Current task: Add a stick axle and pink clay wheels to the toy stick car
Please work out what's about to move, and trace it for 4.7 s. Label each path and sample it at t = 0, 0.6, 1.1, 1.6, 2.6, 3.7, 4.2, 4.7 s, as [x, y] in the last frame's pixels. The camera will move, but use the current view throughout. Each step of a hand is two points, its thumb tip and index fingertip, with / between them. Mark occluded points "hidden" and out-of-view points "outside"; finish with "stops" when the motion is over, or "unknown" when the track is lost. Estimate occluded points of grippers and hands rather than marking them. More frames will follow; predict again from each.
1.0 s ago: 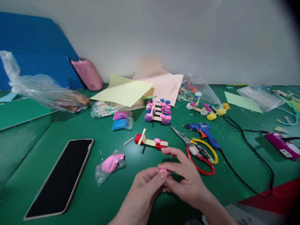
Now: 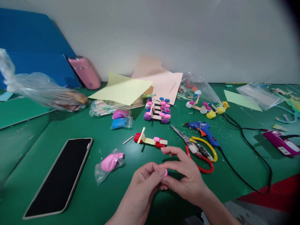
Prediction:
left hand: [166, 168]/[165, 179] [167, 169]/[165, 181] [168, 169]/[169, 175] [175, 179]/[175, 178] [170, 173]/[174, 179] [170, 171]/[177, 176] [170, 170]/[175, 177] [171, 169]/[175, 175]
right hand: [163, 178]/[157, 169] [163, 178]/[157, 170] [164, 177]/[161, 160] [165, 177]/[160, 167] [165, 176]/[158, 169] [164, 177]/[159, 167] stops

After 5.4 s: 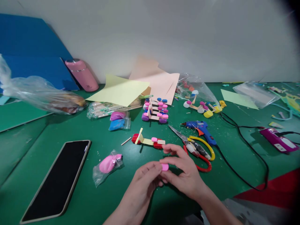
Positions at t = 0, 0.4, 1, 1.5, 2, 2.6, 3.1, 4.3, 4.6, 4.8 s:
small pink clay piece: [165, 167] [164, 167] [164, 166] [162, 165] [161, 164] [164, 172] [164, 174] [163, 166] [163, 168] [164, 173]
left hand: [164, 165]/[169, 170] [165, 164]/[165, 175] [165, 165]/[166, 174] [166, 166]/[166, 174] [164, 164]/[165, 171] [164, 174]/[168, 167] [168, 177]/[171, 165] [163, 163]/[164, 168] [162, 165]/[164, 172] [165, 166]/[166, 174]
right hand: [163, 172]/[159, 164] [162, 174]/[158, 161] [163, 173]/[160, 159] [163, 172]/[159, 164] [163, 174]/[160, 159] [171, 164]/[163, 168] [166, 167]/[161, 176] [160, 172]/[157, 160] [161, 174]/[157, 163] [160, 179]/[155, 165]

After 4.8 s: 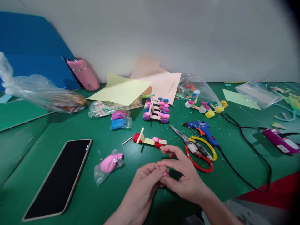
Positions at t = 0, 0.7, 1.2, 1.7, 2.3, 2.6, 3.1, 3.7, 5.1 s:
small pink clay piece: [165, 173] [166, 170] [164, 167] [164, 167] [165, 165] [168, 168] [167, 168] [168, 168] [167, 164]
left hand: [166, 166]/[168, 174] [166, 166]/[169, 174] [168, 168]/[169, 176] [168, 169]/[168, 176] [167, 163]/[168, 172] [169, 163]/[170, 172] [171, 169]/[175, 174] [170, 167]/[171, 180] [162, 159]/[168, 171]
right hand: [161, 179]/[157, 165] [162, 178]/[159, 167] [163, 176]/[161, 165] [164, 174]/[161, 165] [163, 177]/[161, 157] [165, 174]/[161, 165] [167, 172]/[161, 164] [168, 172]/[162, 165] [167, 169]/[164, 161]

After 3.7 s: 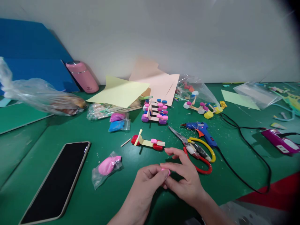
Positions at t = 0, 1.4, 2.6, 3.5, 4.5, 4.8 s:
left hand: [168, 170]/[169, 182] [160, 161]/[166, 173] [170, 167]/[171, 172] [166, 162]/[170, 171] [169, 165]/[170, 173] [169, 166]/[169, 173]
right hand: [166, 174]/[160, 167] [165, 171]/[162, 163] [166, 171]/[162, 160] [166, 170]/[163, 162] stops

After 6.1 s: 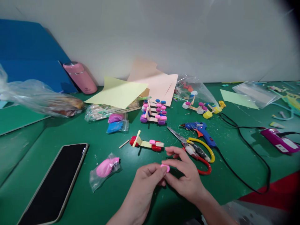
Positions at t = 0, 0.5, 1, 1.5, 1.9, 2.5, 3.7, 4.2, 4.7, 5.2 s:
small pink clay piece: [165, 167] [167, 166] [166, 166] [167, 164] [168, 164] [166, 167] [164, 165] [163, 163] [162, 161] [167, 157]
left hand: [168, 166]/[169, 180] [165, 162]/[170, 173] [164, 161]/[169, 173] [166, 162]/[171, 170] [163, 160]/[171, 164] [163, 162]/[171, 165] [164, 163]/[166, 171] [166, 162]/[167, 169] [167, 160]/[166, 168] [171, 157]/[172, 162]
right hand: [165, 172]/[161, 165] [165, 172]/[163, 162] [166, 169]/[163, 163] [166, 168]/[163, 162] [165, 171]/[163, 160] [162, 174]/[160, 164] [166, 171]/[163, 160] [167, 168]/[164, 161] [167, 168]/[164, 160] [170, 163]/[168, 157]

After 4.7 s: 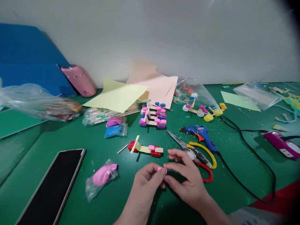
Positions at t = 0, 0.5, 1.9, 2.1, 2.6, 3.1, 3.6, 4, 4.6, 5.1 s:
small pink clay piece: [162, 169] [167, 165] [163, 165] [162, 166] [165, 170] [167, 171] [159, 169] [153, 166] stops
blue hot glue gun: [201, 134] [201, 134] [201, 134] [201, 134] [201, 134] [207, 128] [196, 139] [196, 147] [192, 151] [191, 151]
left hand: [167, 169]/[166, 177] [171, 165]/[172, 170] [165, 164]/[166, 174] [166, 165]/[166, 172] [169, 171]/[171, 176] [169, 174]/[171, 174] [159, 171]/[163, 169] [152, 168]/[156, 166] stops
right hand: [167, 176]/[164, 168] [171, 170]/[168, 164] [168, 171]/[164, 161] [167, 172]/[163, 163] [208, 141]/[212, 134] [208, 139]/[209, 138] [200, 154]/[202, 157] [198, 165]/[194, 159] [195, 168]/[188, 158] [196, 168]/[189, 157]

